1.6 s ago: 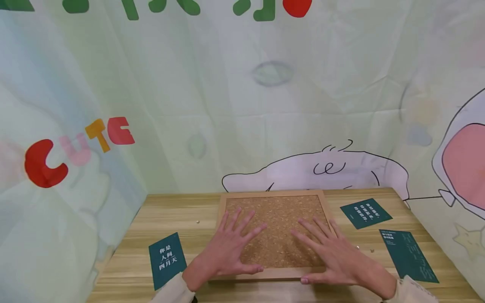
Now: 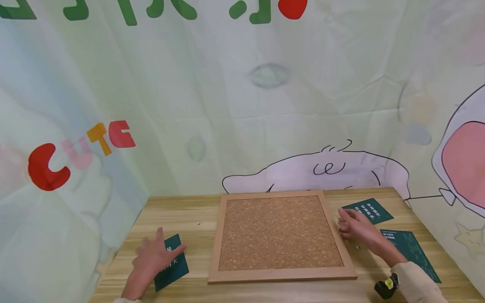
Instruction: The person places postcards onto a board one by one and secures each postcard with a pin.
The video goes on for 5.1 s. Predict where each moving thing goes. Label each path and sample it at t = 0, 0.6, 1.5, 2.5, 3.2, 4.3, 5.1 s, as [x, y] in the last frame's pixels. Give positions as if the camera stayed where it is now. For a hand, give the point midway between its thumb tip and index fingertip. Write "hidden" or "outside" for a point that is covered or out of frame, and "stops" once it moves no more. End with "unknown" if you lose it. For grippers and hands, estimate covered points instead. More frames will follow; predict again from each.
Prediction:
teal postcard with large white characters: [169, 262] [165, 265] [159, 266] [158, 264] [196, 236] [236, 224] [240, 225]
left hand: [166, 235] [159, 249] [153, 253] [152, 248] [188, 224] [227, 215] [230, 216]
right hand: [329, 208] [325, 217] [324, 220] stops

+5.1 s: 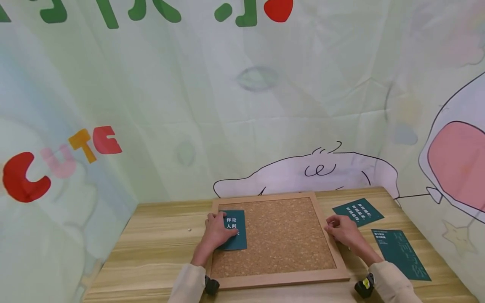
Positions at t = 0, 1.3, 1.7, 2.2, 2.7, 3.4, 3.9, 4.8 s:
right hand: [316, 223] [316, 223] [316, 224] [316, 224] [320, 221] [335, 247] [335, 246] [333, 243]

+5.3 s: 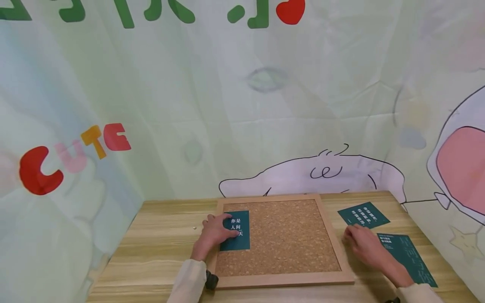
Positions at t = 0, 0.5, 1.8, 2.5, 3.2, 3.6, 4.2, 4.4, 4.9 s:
small metal pushpin: [336, 233] [321, 219] [250, 206] [248, 213] stops
right hand: [333, 236] [309, 219] [242, 206] [238, 212] stops

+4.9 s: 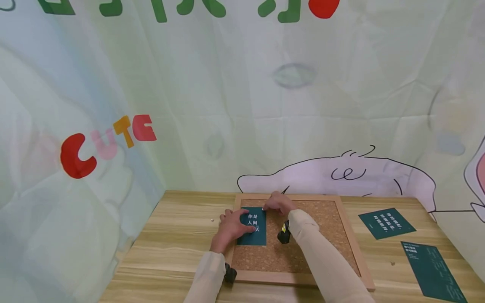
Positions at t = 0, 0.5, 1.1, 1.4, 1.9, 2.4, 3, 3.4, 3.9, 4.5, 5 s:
right hand: [256, 208] [256, 207] [257, 205] [257, 207] [257, 205] [257, 205] [256, 206] [265, 205] [310, 210] [377, 230] [412, 253]

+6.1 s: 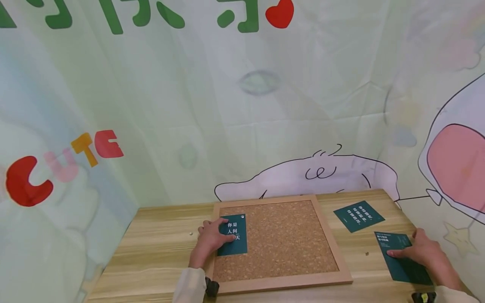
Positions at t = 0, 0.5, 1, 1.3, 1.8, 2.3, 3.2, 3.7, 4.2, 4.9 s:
teal postcard with small fine text: [403, 258] [402, 255] [400, 246] [384, 230] [338, 216] [302, 221] [274, 228] stops
right hand: [392, 244] [389, 239] [382, 229] [369, 214] [325, 203] [290, 208] [267, 216] [264, 218] [264, 220] [263, 223]

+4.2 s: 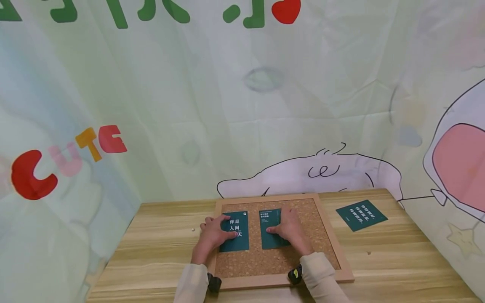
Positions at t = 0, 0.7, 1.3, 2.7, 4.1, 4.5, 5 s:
right hand: [266, 217] [265, 221] [265, 222] [265, 220] [277, 215] [314, 220] [349, 242]

